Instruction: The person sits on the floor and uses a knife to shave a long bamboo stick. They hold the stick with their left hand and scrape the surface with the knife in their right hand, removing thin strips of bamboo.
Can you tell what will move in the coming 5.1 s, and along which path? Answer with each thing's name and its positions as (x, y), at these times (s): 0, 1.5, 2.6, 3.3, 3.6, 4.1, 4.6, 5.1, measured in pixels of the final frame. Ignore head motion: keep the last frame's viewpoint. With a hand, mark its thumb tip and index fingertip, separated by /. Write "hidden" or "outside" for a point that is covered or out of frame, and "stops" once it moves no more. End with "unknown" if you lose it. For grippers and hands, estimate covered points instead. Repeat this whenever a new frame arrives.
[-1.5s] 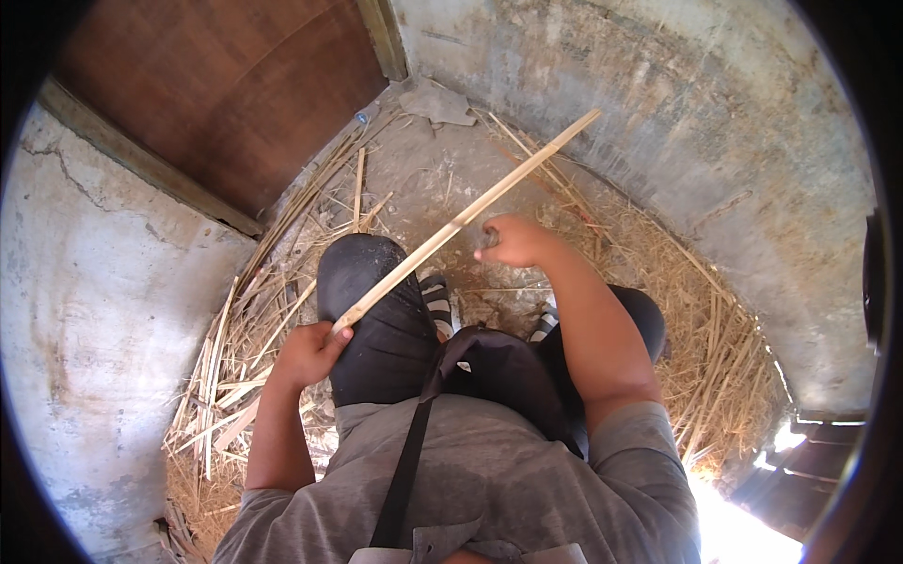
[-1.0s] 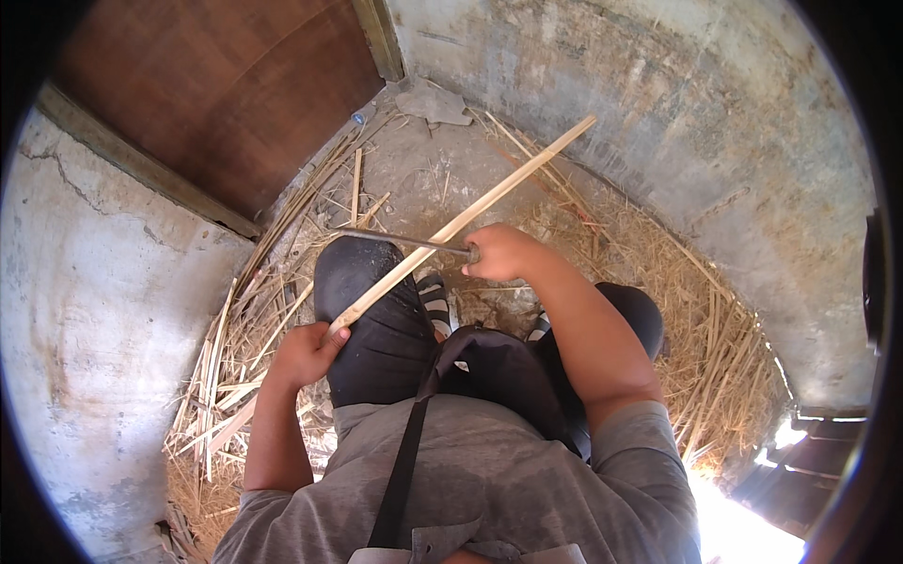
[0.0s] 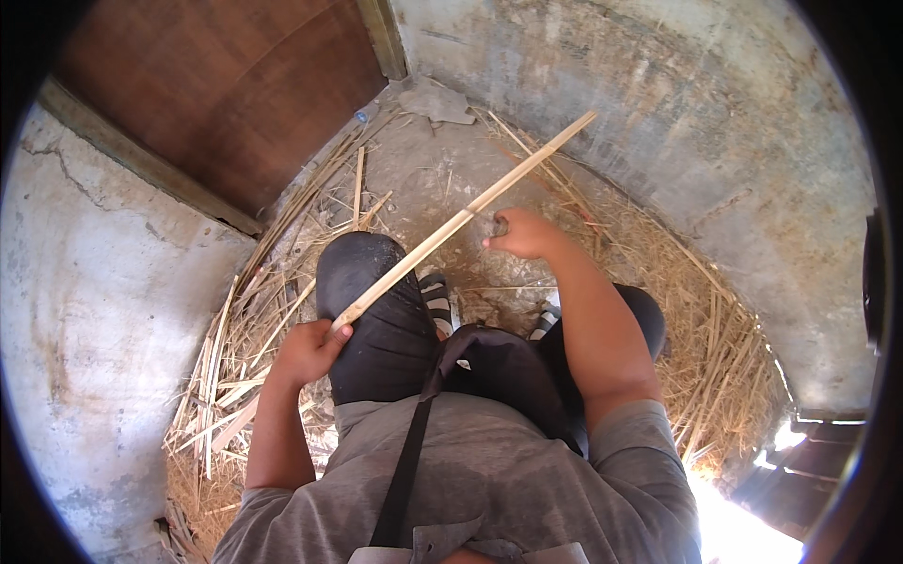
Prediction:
long metal knife: (460, 207) (473, 199) (455, 214) (461, 210) (457, 212) (418, 244) (402, 255) (435, 231)
right hand: (487, 246)/(497, 223) (494, 242)/(507, 221) (483, 253)/(491, 230) (490, 249)/(496, 228) (484, 249)/(491, 226) (470, 270)/(474, 243) (466, 278)/(469, 251) (474, 266)/(478, 240)

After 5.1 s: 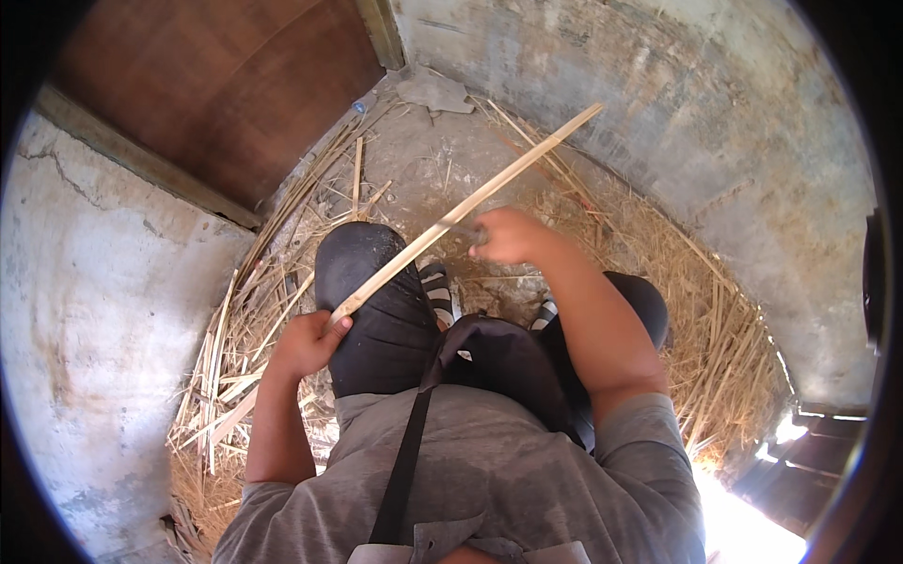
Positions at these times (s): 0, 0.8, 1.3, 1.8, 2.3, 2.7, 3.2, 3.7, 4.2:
long metal knife: (435, 220) (452, 214) (394, 259) (449, 208) (508, 167) (413, 236) (430, 221) (490, 182) (472, 185)
right hand: (474, 255)/(478, 229) (478, 246)/(485, 217) (464, 273)/(464, 243) (481, 242)/(485, 219) (518, 208)/(533, 194) (471, 263)/(473, 241) (471, 255)/(478, 233) (509, 221)/(522, 201) (499, 230)/(509, 208)

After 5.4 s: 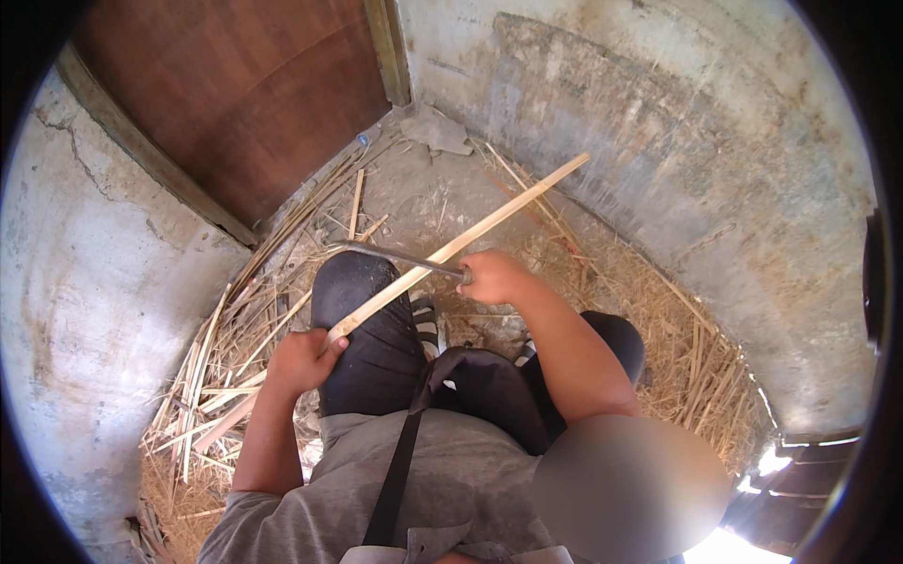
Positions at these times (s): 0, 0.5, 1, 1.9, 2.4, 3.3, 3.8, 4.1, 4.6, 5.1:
long metal knife: (409, 259) (448, 222) (492, 213) (450, 225) (470, 218) (433, 229) (420, 245) (420, 242) (431, 247) (388, 284)
right hand: (462, 291)/(465, 270) (487, 268)/(493, 249) (500, 256)/(512, 240) (481, 268)/(489, 249) (489, 261)/(500, 245) (480, 272)/(486, 254) (471, 281)/(476, 266) (471, 279)/(477, 262) (477, 276)/(481, 258) (452, 301)/(453, 281)

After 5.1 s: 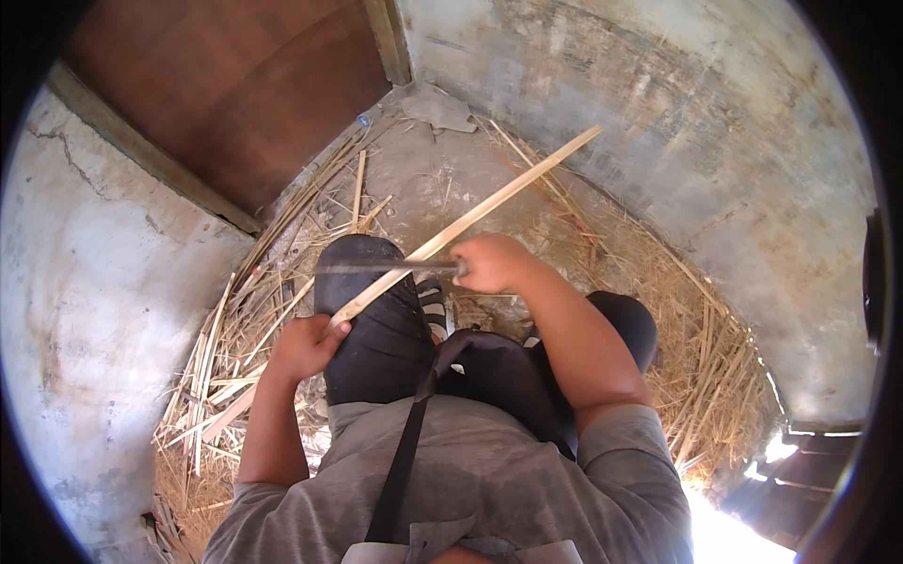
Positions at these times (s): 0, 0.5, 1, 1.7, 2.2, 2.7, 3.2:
long metal knife: (394, 266) (410, 243) (468, 199) (448, 203) (397, 256) (434, 213) (409, 243)
right hand: (460, 282)/(460, 262) (468, 272)/(469, 252) (495, 243)/(504, 226) (489, 249)/(498, 231) (462, 281)/(461, 260) (480, 258)/(489, 239) (466, 269)/(467, 248)

